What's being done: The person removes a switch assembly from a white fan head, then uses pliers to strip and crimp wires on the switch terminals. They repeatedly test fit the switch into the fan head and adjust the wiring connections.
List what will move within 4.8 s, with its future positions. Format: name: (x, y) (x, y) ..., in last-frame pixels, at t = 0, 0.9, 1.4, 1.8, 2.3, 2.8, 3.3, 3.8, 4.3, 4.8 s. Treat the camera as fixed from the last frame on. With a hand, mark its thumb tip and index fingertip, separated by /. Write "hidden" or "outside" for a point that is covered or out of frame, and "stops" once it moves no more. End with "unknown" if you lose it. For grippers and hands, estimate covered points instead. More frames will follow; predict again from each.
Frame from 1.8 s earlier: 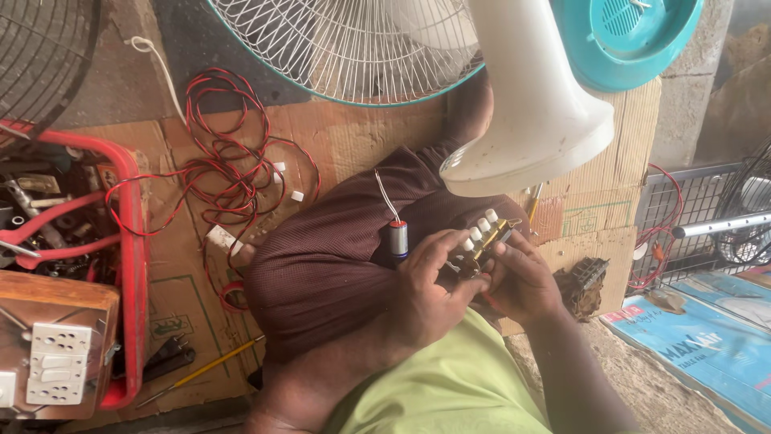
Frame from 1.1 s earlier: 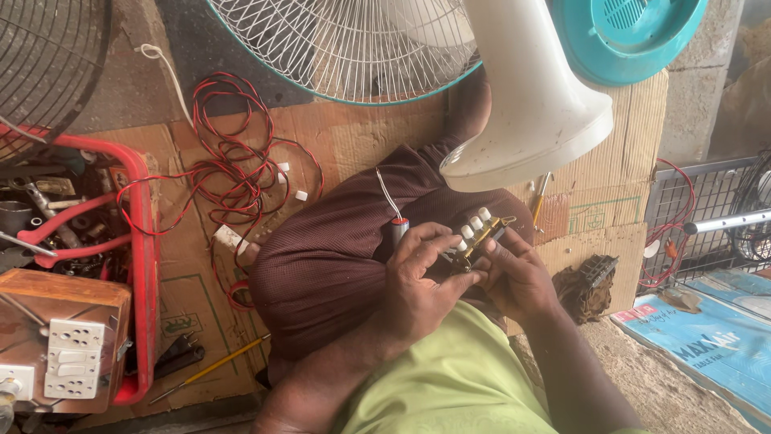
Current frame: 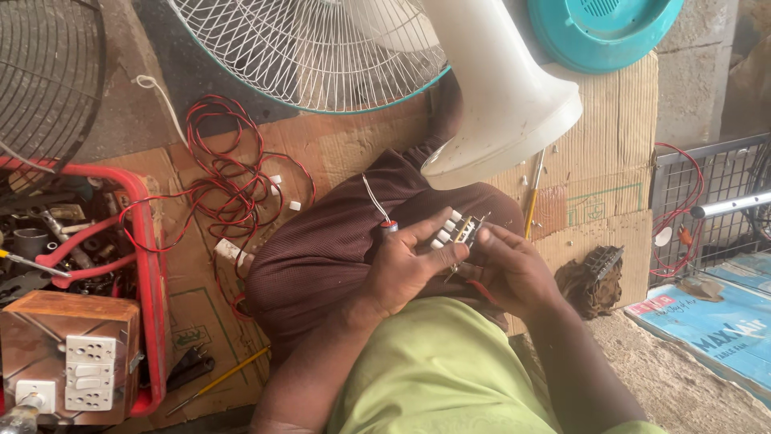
push-button switch assembly: (458, 235) (463, 221) (467, 246) (468, 250) (470, 256) (470, 259) (469, 265) (464, 226) (482, 206) (498, 207)
left hand: (460, 245)/(458, 212) (461, 263)/(441, 219) (447, 277)/(437, 227) (449, 278)/(426, 215) (450, 285)/(442, 234) (449, 286)/(444, 239) (445, 290)/(441, 245) (454, 258)/(443, 218) (420, 257)/(401, 218) (439, 252)/(415, 201)
right hand: (486, 233)/(465, 222) (485, 220)/(475, 216) (488, 260)/(476, 215) (487, 267)/(477, 227) (497, 274)/(480, 236) (499, 271)/(480, 242) (500, 276)/(483, 247) (484, 225)/(470, 212) (497, 166)/(477, 171) (511, 170)/(488, 174)

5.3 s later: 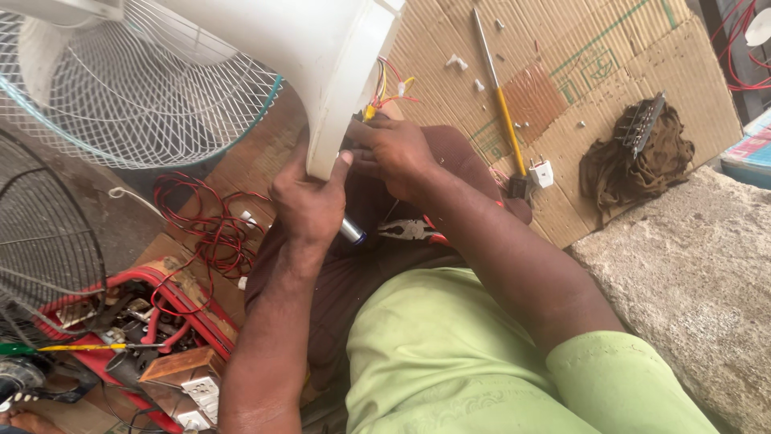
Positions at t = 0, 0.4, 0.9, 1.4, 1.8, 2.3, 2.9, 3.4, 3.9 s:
push-button switch assembly: (351, 135) (267, 145) (66, 199) (2, 152) outside outside outside outside outside
white table fan with teal-rimmed grille: (301, 34) (195, 61) outside outside outside outside outside outside outside
left hand: (348, 156)/(327, 122) (223, 173)/(209, 148) outside outside outside outside outside outside outside
right hand: (326, 102)/(322, 112) (329, 107)/(314, 71) (215, 119)/(190, 57) (159, 104)/(122, 54) (143, 96)/(108, 49) (147, 102)/(100, 57) (139, 80)/(109, 42) (135, 77)/(105, 42) (141, 69)/(111, 34)

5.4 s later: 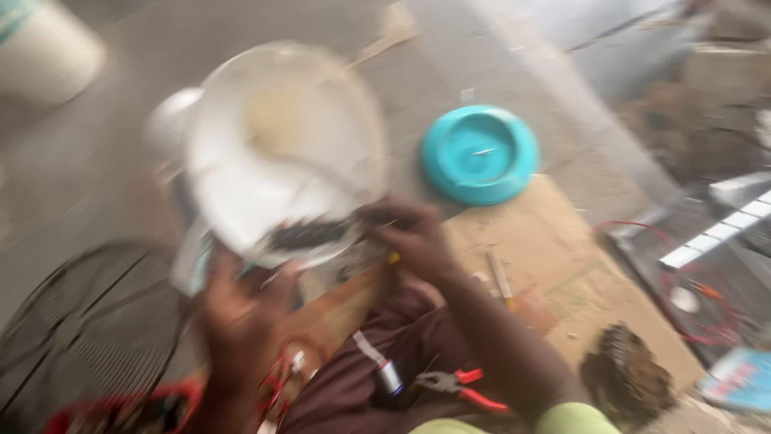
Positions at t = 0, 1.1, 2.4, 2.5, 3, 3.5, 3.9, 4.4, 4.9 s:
push-button switch assembly: (310, 234) (323, 221) (319, 218) (319, 218) (320, 217) (315, 218) (310, 215) stops
left hand: (291, 265)/(256, 220) (305, 242)/(251, 198) (305, 240)/(263, 201) (306, 239)/(262, 200) (303, 239)/(262, 201) (299, 240)/(268, 208) (292, 238)/(260, 207) stops
right hand: (370, 229)/(359, 215) (381, 217)/(375, 204) (348, 233)/(351, 204) (349, 232)/(352, 203) (350, 232)/(353, 202) (361, 237)/(357, 194) (368, 230)/(363, 200) (363, 231)/(358, 198) (364, 236)/(362, 192)

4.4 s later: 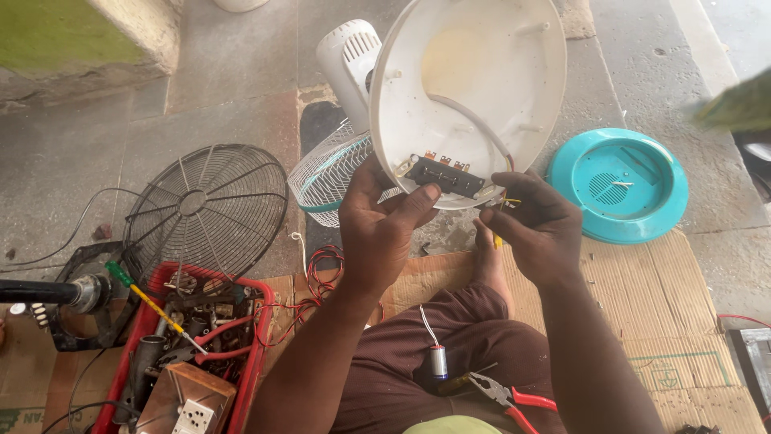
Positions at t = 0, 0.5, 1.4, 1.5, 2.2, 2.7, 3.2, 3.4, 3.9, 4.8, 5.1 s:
right hand: (486, 214)/(494, 181) (485, 219)/(500, 177) (476, 211)/(488, 185) (466, 207)/(476, 177) (552, 185)/(570, 163) (516, 186)/(526, 162) (505, 185)/(515, 162) (500, 185)/(508, 160) (493, 186)/(496, 162) (464, 198)/(476, 159) (451, 199)/(461, 158)

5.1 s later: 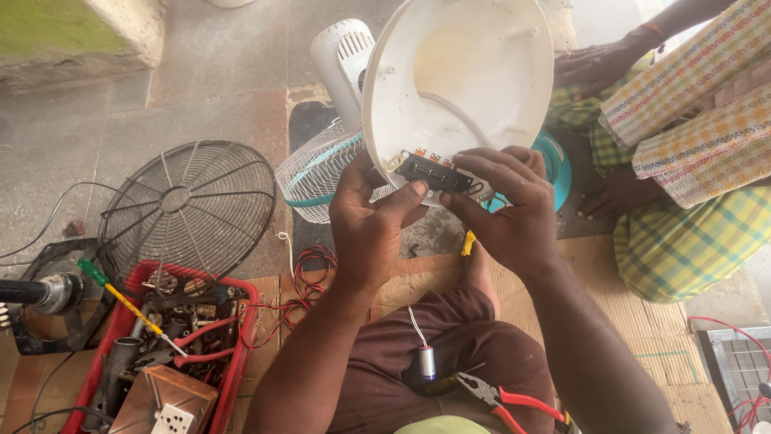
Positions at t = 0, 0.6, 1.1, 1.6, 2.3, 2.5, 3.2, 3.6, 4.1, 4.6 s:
push-button switch assembly: (435, 174) (437, 172) (438, 171) (435, 169) (436, 158) (437, 153) (435, 162) (434, 160) (446, 162) (444, 161)
white table fan with teal-rimmed grille: (422, 102) (423, 102) (423, 100) (422, 97) (414, 92) (416, 89) (408, 99) (405, 98) (408, 96) (414, 101)
left hand: (416, 185)/(393, 148) (418, 185)/(391, 147) (418, 184)/(394, 150) (415, 182)/(392, 149) (417, 179)/(402, 155) (420, 180)/(403, 155) (423, 184)/(401, 152) (421, 187)/(401, 152) (433, 186)/(413, 151) (461, 199)/(451, 162)
right hand: (446, 201)/(458, 162) (448, 198)/(460, 161) (451, 198)/(462, 160) (443, 198)/(457, 159) (435, 185)/(432, 134) (450, 175)/(440, 136) (454, 174)/(437, 144) (443, 169)/(433, 146) (452, 162)/(441, 141) (455, 160)/(442, 139)

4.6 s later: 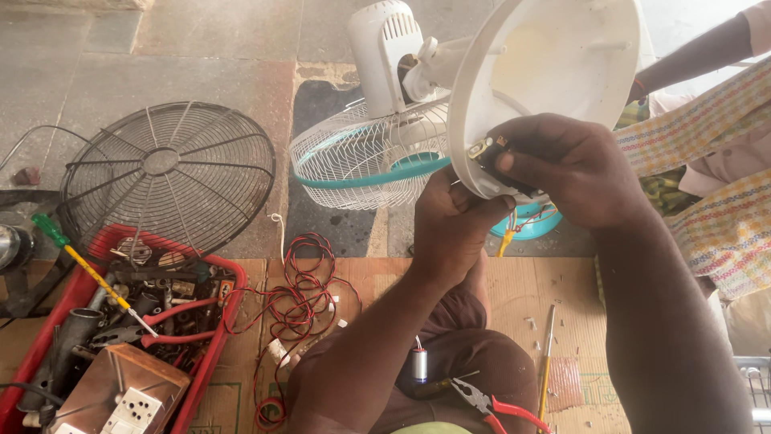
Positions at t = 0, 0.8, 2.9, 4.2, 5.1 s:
push-button switch assembly: (496, 163) (502, 156) hidden (513, 341) (505, 333)
white table fan with teal-rimmed grille: (475, 99) (476, 98) (385, 151) (548, 273) (520, 263)
left hand: (506, 202)/(497, 164) (504, 200)/(482, 147) (512, 148)/(497, 141) (502, 363)/(498, 340) (505, 348)/(495, 322)
right hand: (510, 163)/(496, 141) (516, 157)/(504, 126) (463, 166)/(465, 135) (531, 376)/(551, 342) (539, 372)/(558, 353)

